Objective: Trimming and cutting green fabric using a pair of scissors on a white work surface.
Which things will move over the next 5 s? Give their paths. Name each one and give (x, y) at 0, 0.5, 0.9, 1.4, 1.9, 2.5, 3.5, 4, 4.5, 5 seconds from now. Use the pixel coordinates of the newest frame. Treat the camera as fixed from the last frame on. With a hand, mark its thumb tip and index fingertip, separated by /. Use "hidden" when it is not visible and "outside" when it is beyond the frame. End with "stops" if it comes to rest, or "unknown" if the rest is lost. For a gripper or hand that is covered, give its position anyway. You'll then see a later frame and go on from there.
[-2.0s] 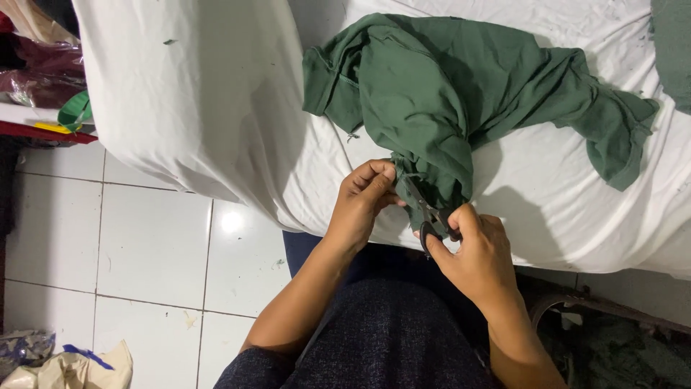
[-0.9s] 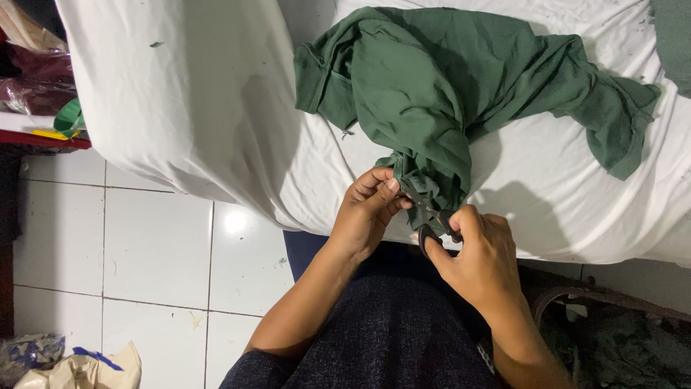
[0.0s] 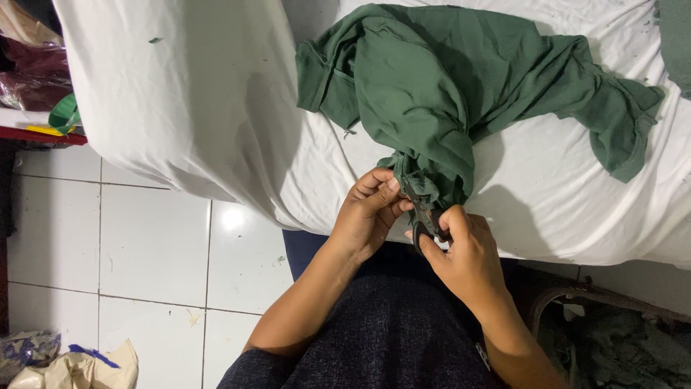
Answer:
green shirt: (439, 86) (440, 87) (439, 89) (437, 95) (440, 98) (455, 126) (485, 123) (486, 129) (484, 124) (489, 106)
black-handled scissors: (423, 216) (422, 222) (463, 204) (455, 211) (476, 193) (556, 245) (463, 217) (488, 213) (489, 185) (469, 173)
left hand: (395, 181)/(397, 183) (394, 179)/(397, 181) (381, 179)/(382, 176) (354, 176)/(347, 163) (359, 183)/(351, 170) (364, 209)/(377, 212) (428, 261)/(436, 240) (431, 214)/(438, 208) (428, 176)/(429, 178) (433, 146)/(426, 150)
right hand: (420, 237)/(441, 233) (413, 237)/(435, 241) (443, 219)/(465, 223) (433, 208)/(450, 198) (453, 200)/(465, 190) (510, 238)/(561, 230) (439, 218)/(474, 210) (457, 207)/(486, 200) (465, 185)/(500, 180) (444, 166)/(491, 161)

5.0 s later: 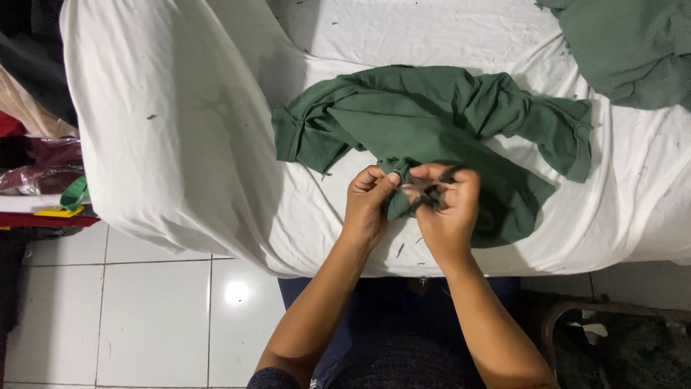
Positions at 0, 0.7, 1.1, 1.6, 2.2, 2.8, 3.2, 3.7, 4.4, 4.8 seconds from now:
green shirt: (432, 132) (425, 125) (430, 121) (427, 123) (429, 121) (428, 120) (428, 120) (434, 120) (427, 115) (427, 122)
black-handled scissors: (426, 189) (433, 168) (437, 160) (442, 175) (456, 191) (443, 212) (431, 200) (425, 204) (434, 194) (431, 204)
left hand: (395, 173)/(391, 178) (402, 169)/(400, 159) (402, 164)/(400, 162) (389, 162)/(384, 158) (386, 160)/(383, 154) (387, 179)/(387, 174) (382, 171)/(381, 167) (379, 174)/(376, 169) (393, 170)/(393, 167) (396, 179)/(400, 174)
right hand: (404, 187)/(441, 175) (408, 168)/(434, 157) (416, 159)/(444, 148) (415, 178)/(436, 163) (414, 193)/(441, 160) (417, 217)/(431, 198) (407, 206)/(425, 168) (400, 214)/(419, 164) (425, 214)/(453, 203) (433, 226)/(440, 212)

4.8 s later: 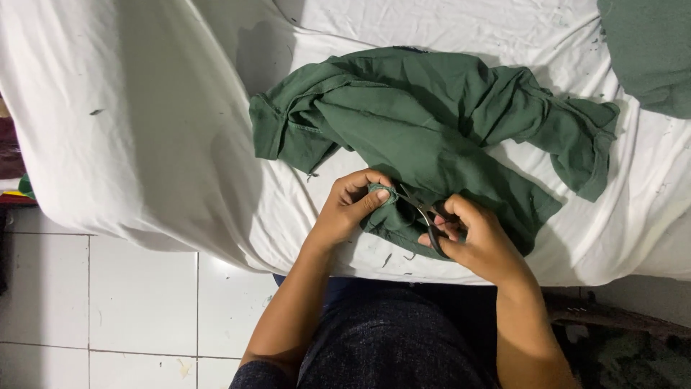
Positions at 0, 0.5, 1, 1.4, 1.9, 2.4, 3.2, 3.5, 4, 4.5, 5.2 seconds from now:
black-handled scissors: (426, 214) (424, 218) (431, 215) (423, 215) (430, 223) (450, 214) (453, 200) (462, 197) (467, 194) (444, 205) (424, 241)
left hand: (389, 191)/(394, 185) (389, 198)/(394, 191) (389, 197)/(393, 190) (387, 197)/(392, 191) (391, 201)/(394, 185) (385, 203)/(395, 199) (392, 219)/(390, 205) (385, 214)/(385, 212) (392, 227)/(378, 197) (388, 216)/(388, 214) (385, 225)/(384, 223)
right hand: (427, 240)/(436, 224) (420, 240)/(429, 232) (422, 226)/(438, 229) (419, 234)/(432, 232) (410, 241)/(424, 231) (423, 224)/(437, 218) (420, 210)/(443, 200) (430, 206)/(451, 199) (434, 205)/(454, 197) (417, 221)/(446, 216) (428, 257)/(455, 247)

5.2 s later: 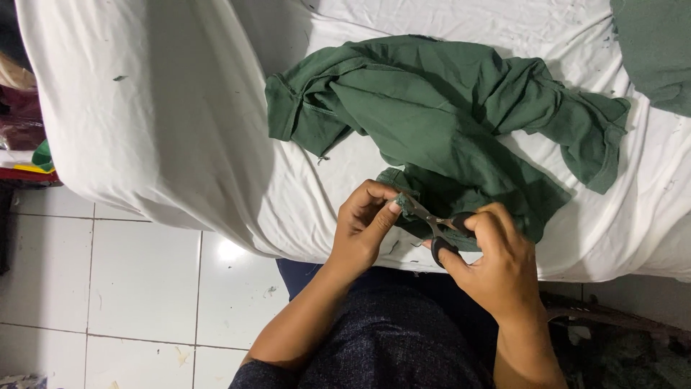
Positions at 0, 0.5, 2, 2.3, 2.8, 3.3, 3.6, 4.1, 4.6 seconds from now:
black-handled scissors: (436, 225) (440, 227) (432, 229) (433, 229) (429, 230) (433, 229) (429, 230) (425, 226) (422, 224)
right hand: (439, 242)/(467, 231) (440, 239)/(470, 236) (427, 240)/(459, 237) (427, 240)/(453, 233) (419, 247)/(454, 243) (438, 241)/(456, 241) (423, 244)/(448, 242) (428, 241)/(450, 234) (425, 237)/(446, 229)

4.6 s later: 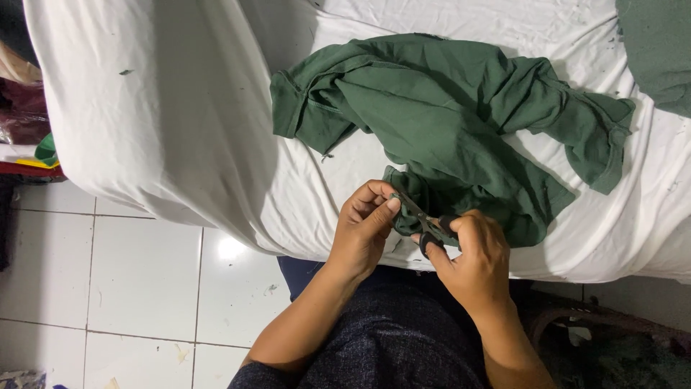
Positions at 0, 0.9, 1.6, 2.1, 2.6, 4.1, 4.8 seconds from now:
black-handled scissors: (425, 223) (428, 223) (433, 226) (431, 227) (424, 227) (444, 226) (436, 229)
left hand: (400, 198)/(399, 195) (387, 196)/(387, 197) (390, 198)/(388, 195) (392, 205)/(394, 192) (388, 204)/(389, 191) (392, 206)/(397, 192) (394, 205)/(398, 200)
right hand: (428, 236)/(449, 228) (416, 242)/(441, 238) (420, 239)/(443, 244) (418, 251)/(450, 249) (421, 241)/(453, 239) (442, 243)/(456, 247) (420, 246)/(449, 240)

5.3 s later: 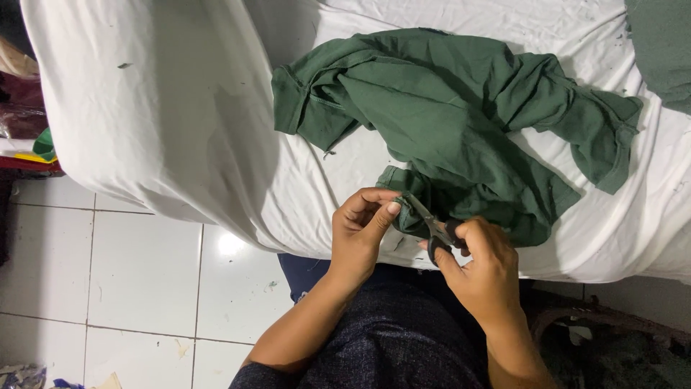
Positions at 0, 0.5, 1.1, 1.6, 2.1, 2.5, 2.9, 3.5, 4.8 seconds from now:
black-handled scissors: (435, 227) (429, 227) (456, 217) (465, 216) (459, 221) (434, 236) (431, 229) (431, 231) (450, 233)
left hand: (396, 204)/(398, 198) (396, 204)/(399, 197) (397, 221)/(402, 226) (394, 216)/(383, 196) (423, 212)/(415, 197) (412, 200)/(407, 187) (415, 196)/(409, 183) (415, 197)/(408, 187) (407, 214)/(393, 190)
right hand: (427, 244)/(459, 245) (422, 245)/(456, 244) (431, 228)/(449, 223) (431, 218)/(455, 213) (425, 223)/(450, 218) (418, 249)/(454, 250) (426, 247)/(452, 247) (430, 244)/(447, 250) (453, 240)/(485, 236)

